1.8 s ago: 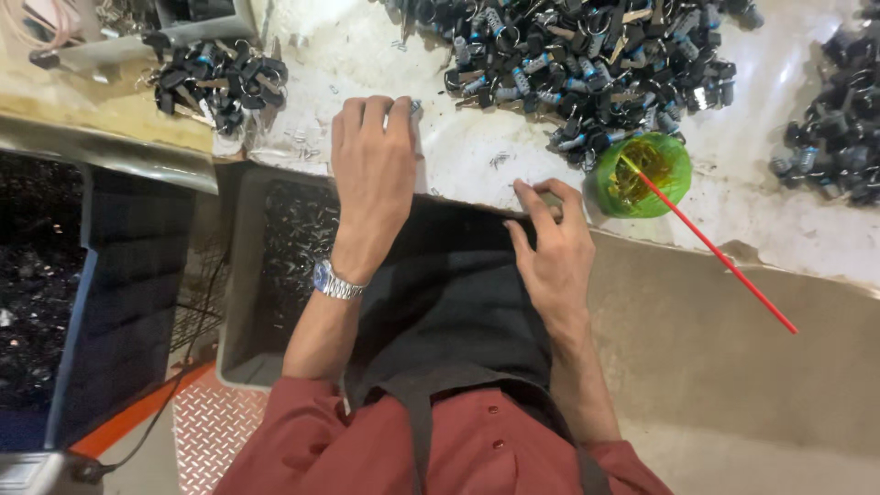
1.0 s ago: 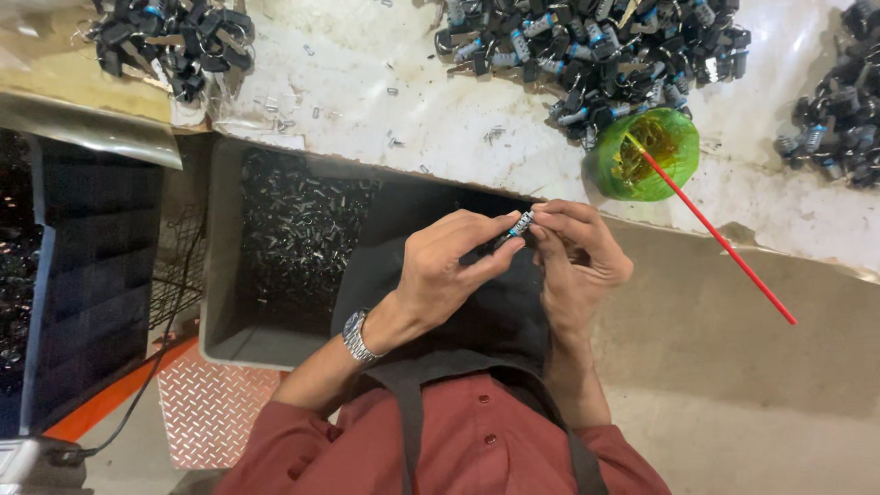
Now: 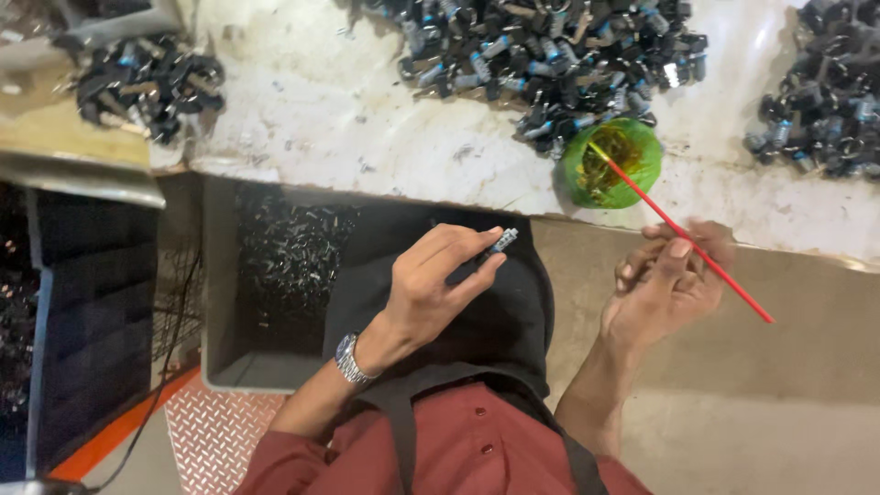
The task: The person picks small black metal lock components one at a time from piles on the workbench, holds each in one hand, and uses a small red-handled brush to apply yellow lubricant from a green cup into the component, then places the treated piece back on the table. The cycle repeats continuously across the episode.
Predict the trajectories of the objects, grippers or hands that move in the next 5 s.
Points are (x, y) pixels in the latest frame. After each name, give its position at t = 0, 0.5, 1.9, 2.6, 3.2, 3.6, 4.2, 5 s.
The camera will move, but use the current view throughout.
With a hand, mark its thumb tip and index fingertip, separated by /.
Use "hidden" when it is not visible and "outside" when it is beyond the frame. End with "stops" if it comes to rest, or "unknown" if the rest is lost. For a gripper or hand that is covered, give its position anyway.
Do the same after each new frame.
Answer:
red-handled brush: (681, 232) (630, 248) (678, 239) (678, 239) (678, 239) (678, 239) (620, 247) (692, 223)
lock cylinder with keys: (503, 242) (509, 215) hidden hidden hidden hidden hidden hidden
lock cylinder with keys: hidden hidden (425, 83) (486, 208) (508, 217) (491, 229) (486, 218) hidden
left hand: (497, 257)/(492, 229) (504, 233)/(499, 203) (447, 110)/(440, 83) (482, 225)/(485, 190) (490, 250)/(493, 225) (484, 252)/(484, 223) (484, 235)/(478, 204) (407, 219)/(400, 195)
right hand: (678, 242)/(694, 233) (682, 270)/(657, 265) (469, 215)/(492, 164) (522, 226)/(521, 215) (520, 225)/(523, 223) (583, 210)/(580, 211) (676, 266)/(635, 261) (672, 228)/(671, 224)

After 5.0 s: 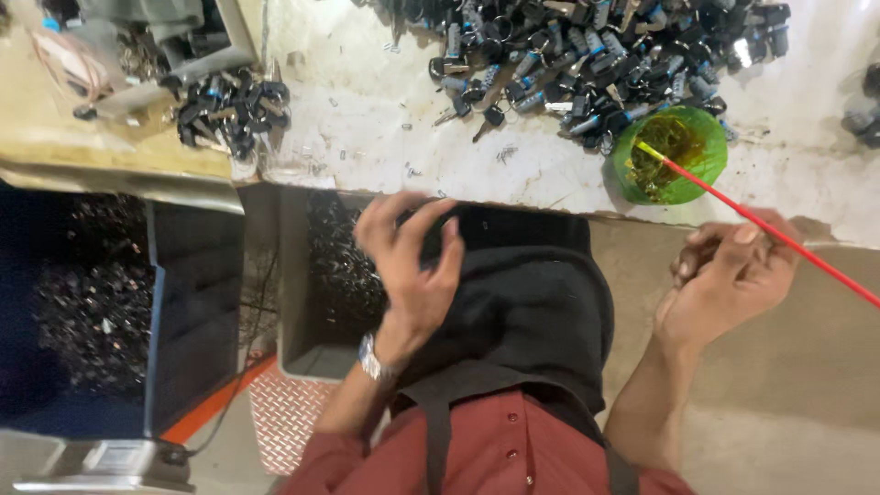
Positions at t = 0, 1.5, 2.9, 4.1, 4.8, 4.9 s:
red-handled brush: (759, 221) (766, 224) (669, 260) (758, 229) stops
lock cylinder with keys: hidden (428, 88) (428, 88) (385, 171) (528, 229) (532, 228)
left hand: (450, 223)/(441, 200) (544, 253)/(540, 220) (551, 238)/(545, 205) (399, 178)/(385, 156) (529, 246)/(524, 210) (526, 247)/(526, 215)
right hand: (748, 227)/(747, 221) (570, 231)/(579, 222) (714, 283)/(692, 260) (506, 198)/(513, 155) (546, 228)/(552, 217) (548, 235)/(554, 224)

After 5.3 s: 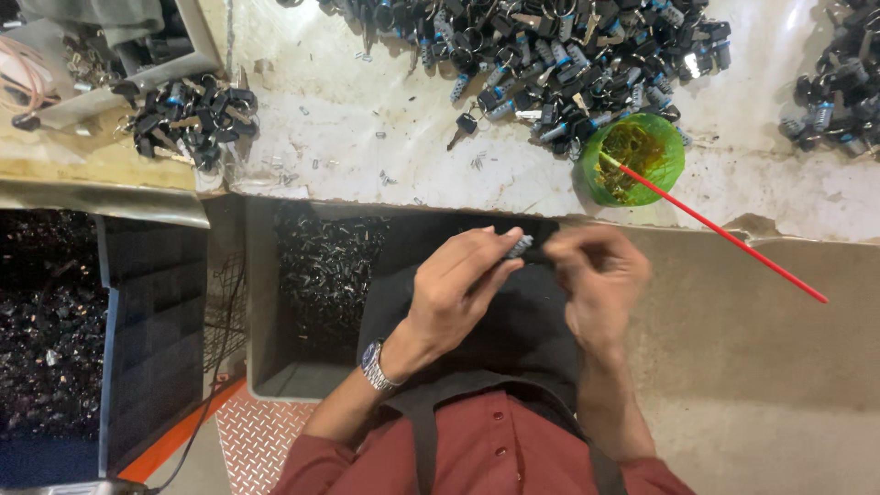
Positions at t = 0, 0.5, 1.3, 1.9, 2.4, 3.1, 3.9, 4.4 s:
red-handled brush: (714, 227) (706, 250) (721, 233) (719, 225) stops
lock cylinder with keys: (518, 246) (517, 229) (400, 232) hidden hidden hidden hidden hidden
lock cylinder with keys: hidden hidden hidden (464, 96) (414, 183) (426, 223) (458, 227) (495, 238)
left hand: (515, 260)/(514, 231) (515, 246)/(505, 215) (418, 248)/(403, 224) (472, 124)/(467, 101) (415, 192)/(409, 171) (422, 225)/(436, 192) (460, 243)/(447, 210) (484, 258)/(481, 235)
right hand: (568, 237)/(577, 236) (771, 274)/(718, 259) (751, 236)/(713, 225) (479, 222)/(503, 164) (526, 254)/(526, 243) (493, 241)/(492, 211) (501, 195)/(498, 191) (511, 244)/(519, 237)

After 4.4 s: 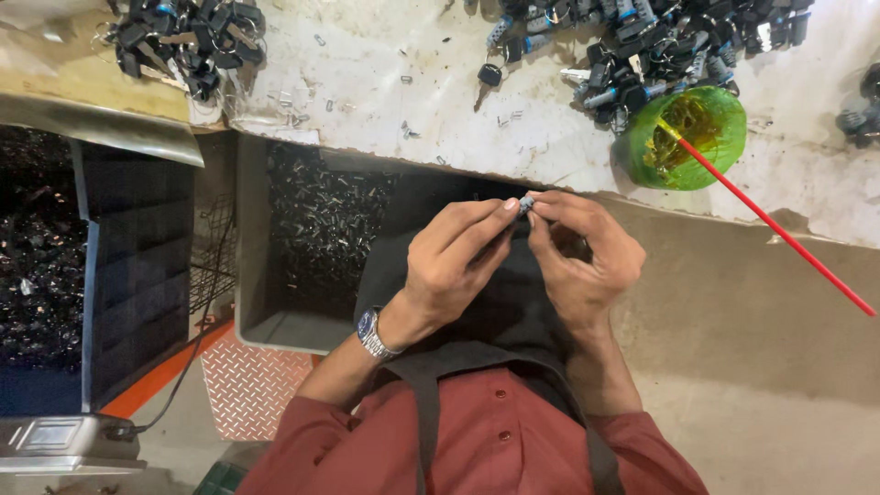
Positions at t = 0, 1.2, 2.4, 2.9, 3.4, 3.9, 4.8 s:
red-handled brush: (766, 217) (680, 244) (768, 211) stops
lock cylinder with keys: (523, 208) (553, 197) hidden hidden hidden hidden hidden
lock cylinder with keys: (495, 65) (495, 65) (454, 73) (472, 128) (541, 208) (549, 223) (449, 173)
left hand: (507, 228)/(511, 202) (546, 213)/(544, 182) (452, 102)/(440, 77) (478, 147)/(466, 112) (521, 211)/(544, 219) (533, 231)/(548, 219) (435, 172)/(456, 165)
right hand: (537, 215)/(548, 209) (711, 261)/(685, 244) (504, 162)/(517, 117) (536, 149)/(538, 133) (575, 210)/(576, 200) (562, 225)/(579, 223) (654, 201)/(658, 209)

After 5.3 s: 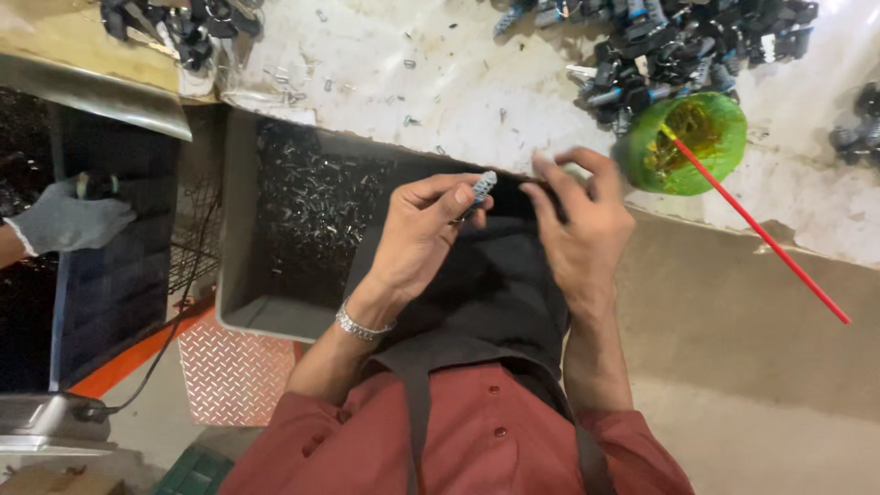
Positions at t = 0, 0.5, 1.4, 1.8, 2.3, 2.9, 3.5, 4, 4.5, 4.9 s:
red-handled brush: (755, 224) (755, 224) (755, 224) (778, 244) (652, 259) (763, 221) stops
lock cylinder with keys: (480, 190) (526, 221) (536, 237) (533, 224) (527, 211) (365, 198) hidden hidden hidden hidden
lock cylinder with keys: hidden hidden hidden hidden hidden hidden (430, 49) (538, 207) (549, 225) (545, 225)
left hand: (466, 193)/(483, 183) (506, 215)/(530, 215) (521, 230)/(537, 232) (512, 213)/(533, 224) (508, 198)/(531, 208) (400, 164)/(389, 161) (437, 65)/(423, 38) (529, 225)/(536, 183) (532, 239)/(542, 215) (538, 243)/(544, 210)
right hand: (529, 188)/(543, 158) (546, 223)/(556, 216) (618, 223)/(620, 222) (805, 268)/(767, 247) (694, 284)/(670, 267) (690, 218)/(681, 227) (508, 188)/(520, 148) (557, 213)/(564, 207) (554, 229)/(571, 229) (761, 241)/(755, 231)

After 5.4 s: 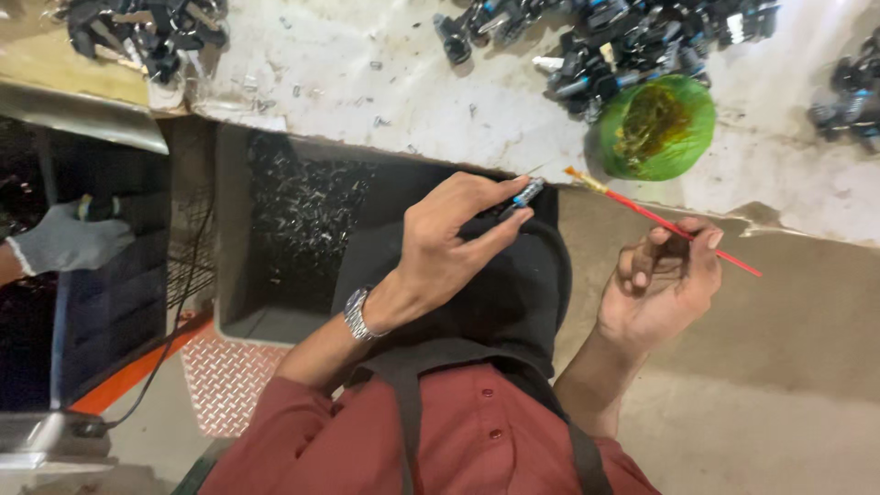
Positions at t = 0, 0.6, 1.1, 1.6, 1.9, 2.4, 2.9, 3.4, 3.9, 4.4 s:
red-handled brush: (664, 223) (743, 237) (721, 206) (721, 206) (721, 206) (721, 206) (721, 206) (721, 206) (736, 218) (646, 222)
lock cylinder with keys: (527, 194) (492, 196) hidden hidden hidden hidden hidden hidden hidden hidden
lock cylinder with keys: (452, 39) (452, 39) (452, 39) (395, 91) (445, 110) (456, 96) (524, 202) (534, 209) (525, 192) (530, 181)
left hand: (520, 212)/(519, 175) (484, 207)/(477, 175) (437, 67)/(467, 27) (396, 126)/(345, 54) (440, 106)/(431, 93) (457, 106)/(447, 85) (519, 217)/(512, 192) (514, 231)/(530, 191) (513, 212)/(519, 178) (526, 203)/(526, 164)
right hand: (729, 239)/(692, 231) (787, 270)/(758, 242) (553, 205)/(558, 196) (469, 181)/(488, 129) (483, 186)/(496, 182) (515, 199)/(522, 190) (539, 200)/(554, 200) (544, 216)/(566, 209) (757, 223)/(711, 203) (700, 241)/(666, 230)

